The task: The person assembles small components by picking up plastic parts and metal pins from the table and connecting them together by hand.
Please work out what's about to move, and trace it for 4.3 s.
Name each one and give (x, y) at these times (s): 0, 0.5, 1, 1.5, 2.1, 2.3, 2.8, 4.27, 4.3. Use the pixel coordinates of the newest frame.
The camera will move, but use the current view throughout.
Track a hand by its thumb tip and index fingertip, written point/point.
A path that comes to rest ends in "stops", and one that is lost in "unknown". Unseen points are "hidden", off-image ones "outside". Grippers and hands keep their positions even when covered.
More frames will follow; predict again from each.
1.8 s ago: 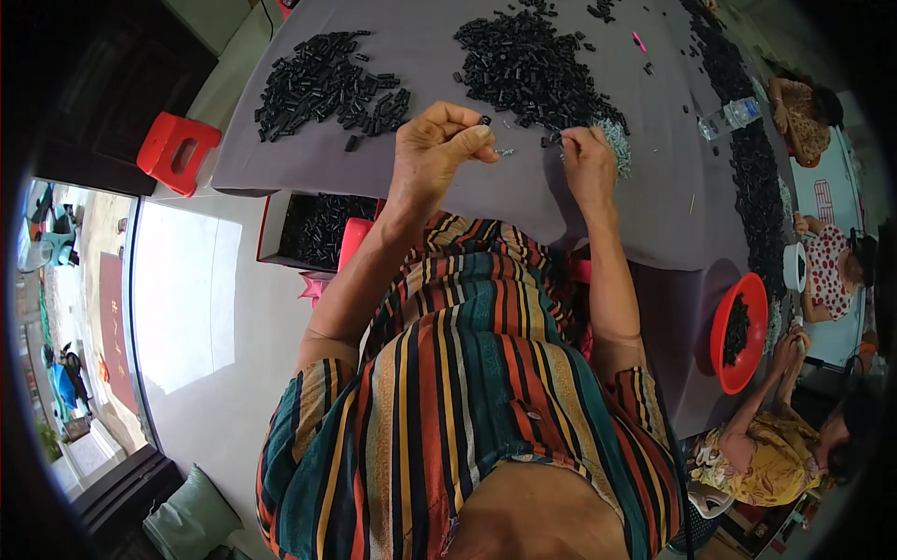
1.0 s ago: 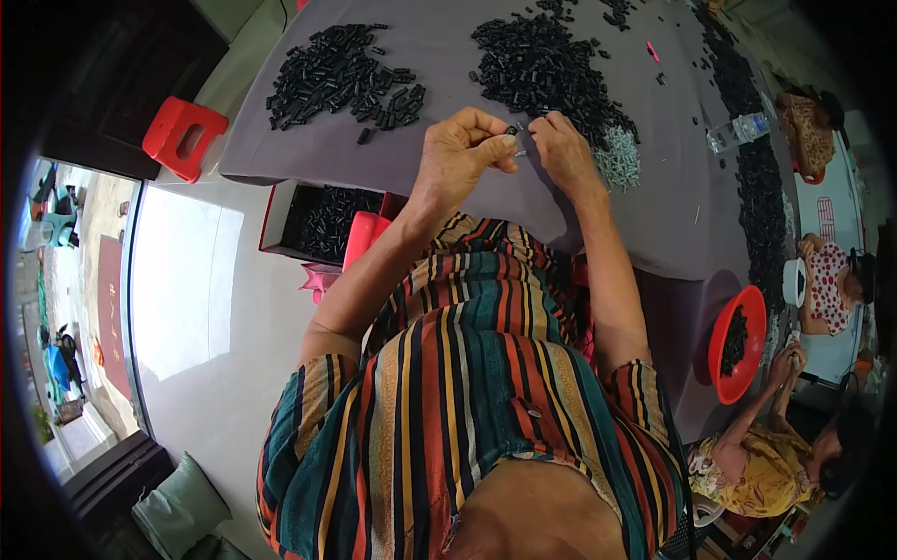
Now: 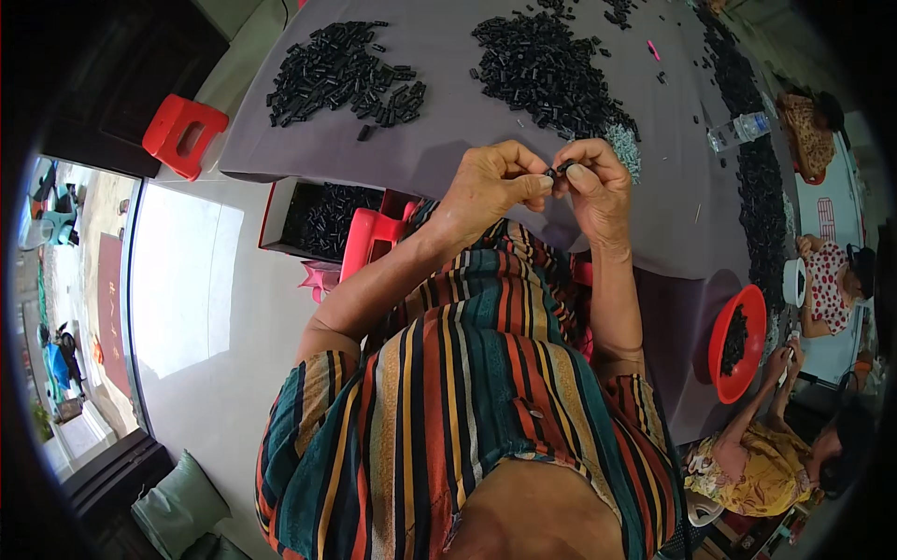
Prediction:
small black plastic part: (549, 174) (548, 175) (546, 173) (547, 172) (541, 180) (532, 181) (519, 171) hidden hidden
small black plastic part: (565, 167) (561, 170) (555, 172) (556, 167) (547, 186) (539, 191) (525, 177) hidden hidden
left hand: (547, 178)/(545, 172) (545, 180)/(541, 174) (542, 178)/(537, 172) (544, 174)/(542, 171) (534, 182)/(535, 185) (527, 179)/(526, 185) (510, 170)/(510, 171) (543, 145)/(543, 136) (542, 140)/(540, 130)
right hand: (573, 162)/(566, 152) (563, 167)/(563, 163) (561, 163)/(559, 162) (562, 168)/(561, 152) (519, 185)/(554, 181) (513, 185)/(545, 184) (516, 183)/(536, 179) (588, 150)/(586, 142) (588, 150)/(586, 142)

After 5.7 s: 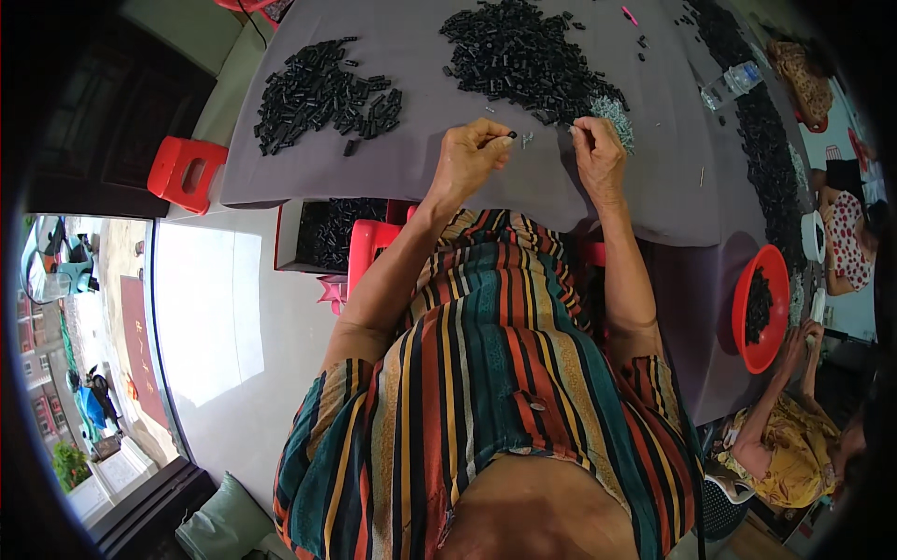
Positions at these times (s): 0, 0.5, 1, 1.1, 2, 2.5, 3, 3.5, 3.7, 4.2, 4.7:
small black plastic part: (512, 134) (532, 149) (534, 156) (536, 155) (516, 154) (513, 146) (525, 156) (537, 163) (567, 207) (579, 237) (573, 214)
small silver metal pin: (569, 127) (548, 137) (533, 146) (536, 146) hidden hidden hidden hidden (582, 122) hidden hidden
small silver metal pin: hidden hidden hidden hidden hidden hidden hidden hidden (531, 136) (532, 140) (559, 131)
left hand: (509, 135)/(511, 132) (523, 142)/(536, 150) (525, 149)/(538, 155) (524, 148)/(537, 153) (514, 151)/(520, 151) (510, 139)/(517, 141) (526, 157)/(527, 153) (529, 160)/(531, 159) (563, 206)/(565, 202) (578, 236)/(577, 235) (570, 215)/(570, 216)
right hand: (578, 124)/(582, 120) (555, 131)/(551, 126) (542, 141)/(539, 138) (545, 140)/(541, 138) (531, 148)/(536, 144) (532, 143)/(535, 138) (535, 144)/(534, 143) (552, 152)/(545, 147) (588, 127)/(583, 125) (541, 137)/(537, 129) (562, 131)/(560, 124)

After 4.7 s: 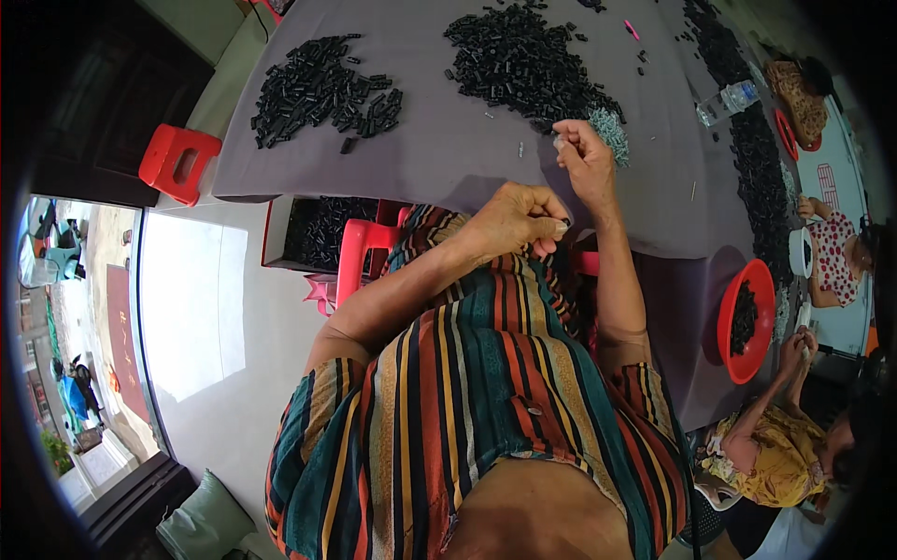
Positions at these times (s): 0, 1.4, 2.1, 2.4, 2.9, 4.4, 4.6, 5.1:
small black plastic part: (566, 223) (554, 201) (542, 166) (544, 167) (544, 170) (515, 174) (504, 162) hidden
small black plastic part: hidden hidden (563, 150) (552, 157) (552, 164) (518, 187) (508, 165) hidden
left hand: (563, 224)/(563, 225) (553, 201)/(553, 204) (538, 164)/(540, 167) (543, 169)/(544, 169) (543, 171)/(543, 172) (509, 178)/(508, 180) (494, 162)/(495, 166) (393, 110)/(384, 111)
right hand: (559, 140)/(557, 133) (533, 121)/(539, 115) (572, 149)/(563, 135) (562, 152)/(558, 140) (555, 162)/(554, 152) (494, 179)/(522, 182) (511, 170)/(527, 162) (546, 146)/(550, 142)

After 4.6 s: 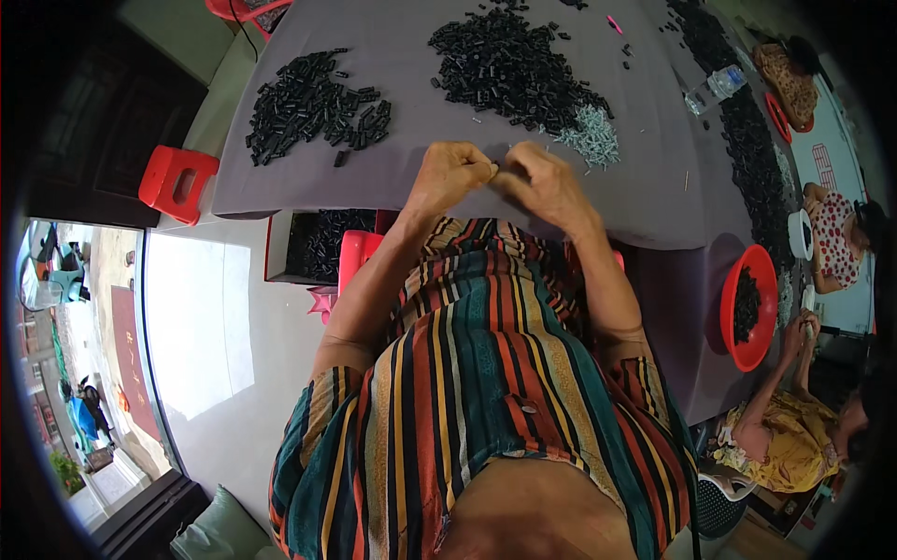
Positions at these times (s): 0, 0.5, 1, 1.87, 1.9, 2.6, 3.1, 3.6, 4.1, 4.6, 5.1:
small black plastic part: hidden hidden hidden (464, 138) (464, 138) (466, 137) (466, 136) (503, 143) (525, 162) (525, 160) (519, 155)
small silver metal pin: hidden hidden hidden hidden hidden hidden hidden (536, 134) (530, 155) stops
left hand: (486, 166)/(486, 169) (384, 120)/(376, 122) (443, 99)/(428, 93) (455, 133)/(460, 121) (454, 132)/(459, 120) (468, 119)/(460, 116) (461, 130)/(463, 125) (493, 138)/(508, 142) (515, 156)/(525, 161) (523, 164)/(523, 154) (520, 158)/(515, 145)
right hand: (503, 173)/(518, 164) (536, 147)/(540, 143) (543, 141)/(546, 137) (547, 140)/(546, 128) (547, 140)/(546, 129) (543, 140)/(547, 136) (540, 141)/(544, 138) (542, 134)/(542, 132) (540, 151)/(540, 145) stops

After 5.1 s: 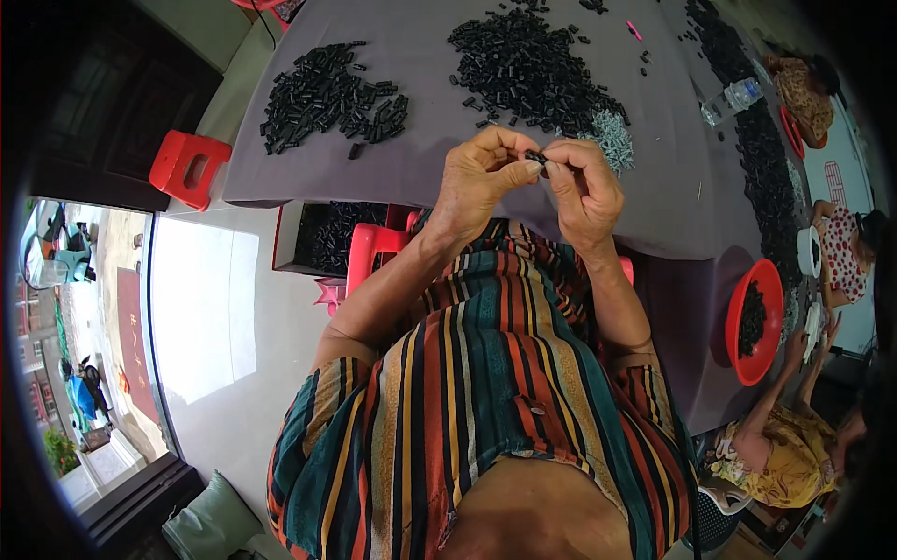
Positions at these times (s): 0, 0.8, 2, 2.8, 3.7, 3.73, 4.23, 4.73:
small black plastic part: (534, 157) (538, 160) (531, 151) (447, 95) (461, 101) (465, 99) (532, 150) (546, 166)
small black plastic part: hidden hidden hidden hidden hidden hidden (561, 135) (557, 160)
left hand: (535, 159)/(531, 147) (542, 167)/(535, 156) (527, 155)/(525, 151) (437, 102)/(446, 97) (454, 104)/(463, 104) (457, 104)/(465, 104) (523, 151)/(526, 152) (541, 168)/(543, 168)
right hand: (550, 157)/(553, 150) (563, 153)/(562, 144) (560, 160)/(551, 146) (520, 117)/(515, 113) (491, 120)/(493, 113) (494, 120)/(497, 113) (564, 128)/(555, 119) (568, 155)/(563, 143)

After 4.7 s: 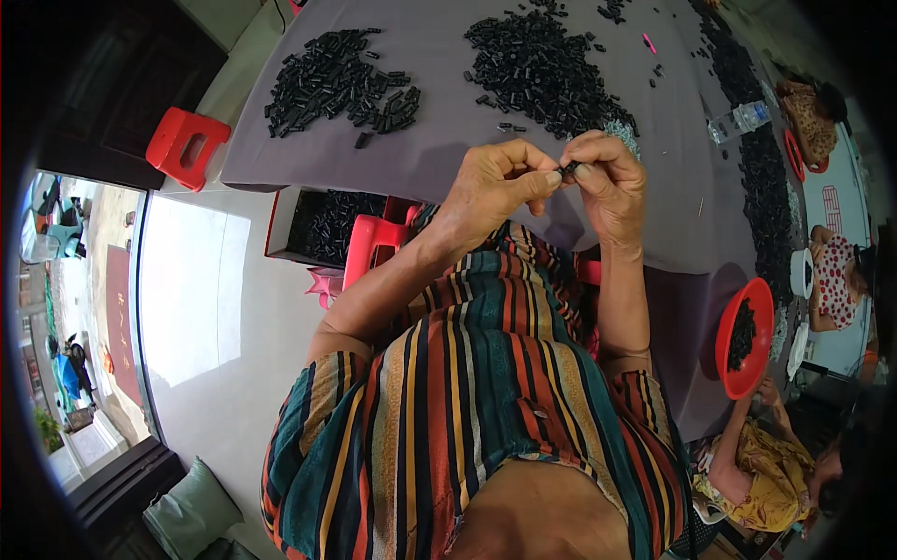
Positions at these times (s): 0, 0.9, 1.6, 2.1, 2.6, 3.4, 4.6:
small black plastic part: (559, 172) (565, 185) (552, 175) (550, 178) (534, 176) (442, 113) (408, 132)
small black plastic part: (572, 167) (572, 190) (560, 171) (558, 182) (537, 189) (446, 112) (414, 128)
left hand: (555, 173)/(556, 174) (560, 186)/(559, 187) (548, 176)/(546, 181) (541, 182)/(544, 183) (526, 175)/(527, 180) (439, 113)/(435, 110) (527, 159)/(519, 160)
right hand: (583, 163)/(579, 150) (580, 178)/(574, 169) (563, 176)/(568, 148) (530, 183)/(565, 178) (512, 178)/(540, 183) (550, 148)/(555, 147) (537, 152)/(539, 161)

